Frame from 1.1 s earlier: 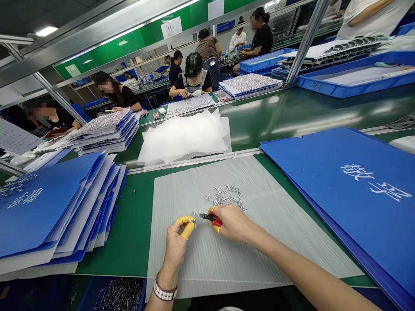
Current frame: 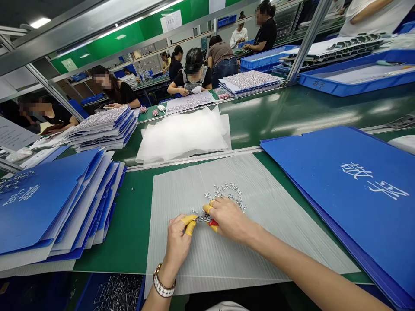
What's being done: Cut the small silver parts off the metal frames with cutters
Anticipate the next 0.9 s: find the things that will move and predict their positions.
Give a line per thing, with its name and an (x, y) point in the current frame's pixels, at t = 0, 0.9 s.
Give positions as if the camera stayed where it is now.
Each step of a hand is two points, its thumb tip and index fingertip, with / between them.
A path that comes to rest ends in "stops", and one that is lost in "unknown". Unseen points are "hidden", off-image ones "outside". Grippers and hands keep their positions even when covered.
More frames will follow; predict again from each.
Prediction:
red-handled cutters: (209, 221) (227, 208)
right hand: (212, 221)/(210, 215) (228, 212)/(228, 212)

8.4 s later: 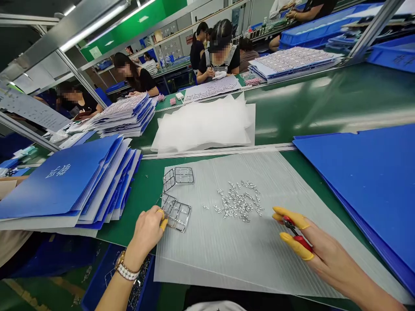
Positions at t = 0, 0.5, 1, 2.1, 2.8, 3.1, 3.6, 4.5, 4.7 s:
red-handled cutters: (297, 235) (308, 238) (285, 234) (219, 216) (214, 216) (213, 215) (206, 222) (211, 227) (208, 227)
silver grid frame with small parts: (179, 216) (182, 214) (173, 203) (202, 221) (200, 222) (200, 222) (198, 219) (196, 215) (196, 215)
silver grid frame with small parts: (167, 206) (165, 228) stops
left hand: (162, 221)/(163, 224) (180, 222)/(190, 197) (173, 201)/(172, 182) (191, 206)/(204, 200) (188, 206)/(205, 201) (189, 207)/(205, 202) (181, 205)/(202, 200) (175, 202)/(197, 196) (175, 203)/(197, 196)
right hand: (284, 235)/(276, 211) (295, 235)/(281, 217) (276, 232)/(270, 221) (219, 222)/(220, 214) (214, 219)/(218, 214) (215, 218)/(219, 215) (209, 226)/(212, 219) (214, 231)/(219, 227) (211, 233)/(216, 227)

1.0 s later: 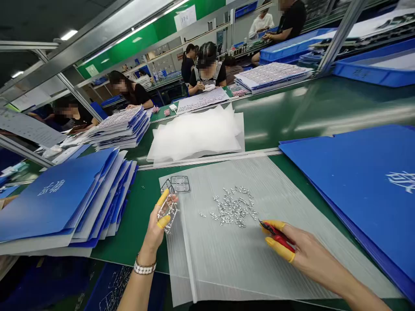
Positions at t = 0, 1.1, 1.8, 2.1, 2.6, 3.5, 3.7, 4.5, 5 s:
red-handled cutters: (276, 236) (214, 223) (210, 223) (209, 223) (202, 230) (207, 235) (204, 235) (212, 224) (212, 224)
silver grid frame with small parts: (169, 213) (198, 229) (197, 231) (196, 230) (194, 227) stops
left hand: (168, 211)/(167, 191) (187, 215)/(199, 207) (184, 215)/(200, 209) (185, 215)/(200, 210) (177, 215)/(197, 208) (171, 211)/(192, 204) (171, 212)/(192, 204) (171, 213)/(192, 204) (174, 214)/(194, 205)
right hand: (267, 234)/(263, 224) (215, 229)/(215, 221) (210, 226)/(213, 221) (210, 225)/(214, 222) (205, 233)/(208, 226) (210, 239)/(215, 234) (207, 241)/(212, 235) (213, 230)/(218, 223) (213, 230)/(217, 222)

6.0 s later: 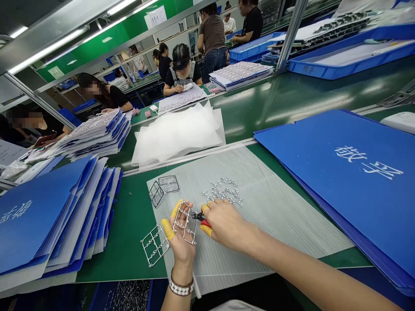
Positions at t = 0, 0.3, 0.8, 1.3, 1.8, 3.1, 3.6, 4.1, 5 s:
red-handled cutters: (202, 219) (201, 218) (200, 218) (212, 211) (203, 219) (193, 227) (195, 225) (196, 216) (196, 216)
silver grid frame with small parts: (185, 223) (185, 223) (182, 223) (211, 248) (185, 211) (182, 224) (183, 225) stops
left hand: (164, 218)/(183, 204) (165, 218)/(183, 204) (163, 218)/(180, 203) (222, 257)/(205, 222) (169, 217)/(173, 201) (163, 218)/(180, 203) (164, 218)/(181, 203) (165, 219)/(185, 204) (167, 219)/(185, 203)
right hand: (203, 224)/(207, 217) (203, 225)/(207, 217) (205, 221)/(208, 217) (199, 210)/(203, 213) (192, 220)/(193, 216) (195, 230)/(195, 219) (198, 227)/(201, 221) (196, 218)/(201, 212) (196, 218)/(199, 212)

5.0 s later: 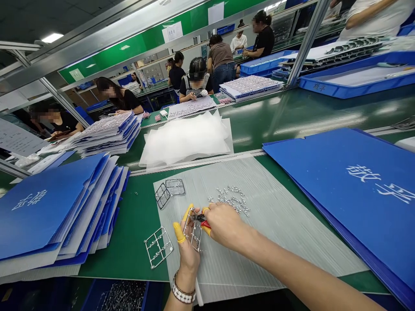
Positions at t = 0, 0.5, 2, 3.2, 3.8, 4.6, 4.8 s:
red-handled cutters: (202, 220) (203, 235) (201, 226) (232, 227) (223, 231) (197, 217) (197, 215)
silver grid frame with small parts: (193, 229) (186, 227) (186, 229) (86, 300) hidden hidden hidden
left hand: (175, 220)/(193, 207) (164, 218)/(186, 207) (164, 221)/(186, 208) (95, 294)/(83, 277) (171, 252)/(165, 224) (188, 226)/(193, 227) (190, 223)/(195, 222)
right hand: (203, 223)/(206, 217) (206, 237)/(209, 231) (204, 228)/(208, 224) (225, 233)/(222, 227) (220, 235)/(214, 223) (206, 217)/(199, 216) (206, 216)/(200, 215)

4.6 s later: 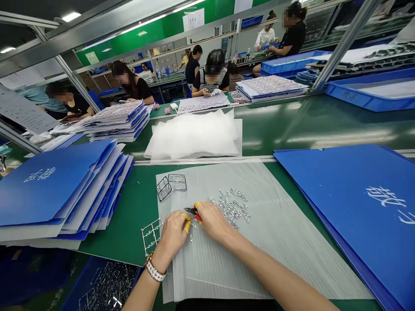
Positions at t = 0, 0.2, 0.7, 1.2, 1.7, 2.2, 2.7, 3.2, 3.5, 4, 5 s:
red-handled cutters: (195, 213) (195, 212) (221, 199) (221, 204) (222, 206) (194, 223) (196, 217) (223, 210) (212, 209) (215, 204) (209, 205)
small silver part: hidden hidden hidden hidden hidden hidden hidden hidden (199, 220) (200, 211) (198, 209)
left hand: (185, 221)/(190, 222) (188, 218)/(193, 218) (191, 216)/(195, 220) (201, 209)/(200, 206) (206, 209)/(205, 207) (180, 216)/(185, 216) (181, 218)/(190, 215) (183, 218)/(188, 220) (194, 219)/(198, 219) (197, 214)/(197, 213) (197, 209)/(195, 208)
right hand: (204, 215)/(197, 213) (204, 214)/(198, 213) (211, 201)/(212, 197) (210, 205)/(212, 202) (212, 208)/(213, 203) (199, 225)/(195, 222) (198, 223)/(194, 219) (214, 207)/(214, 203) (205, 217)/(204, 206) (205, 208)/(205, 200) (201, 207)/(200, 196)

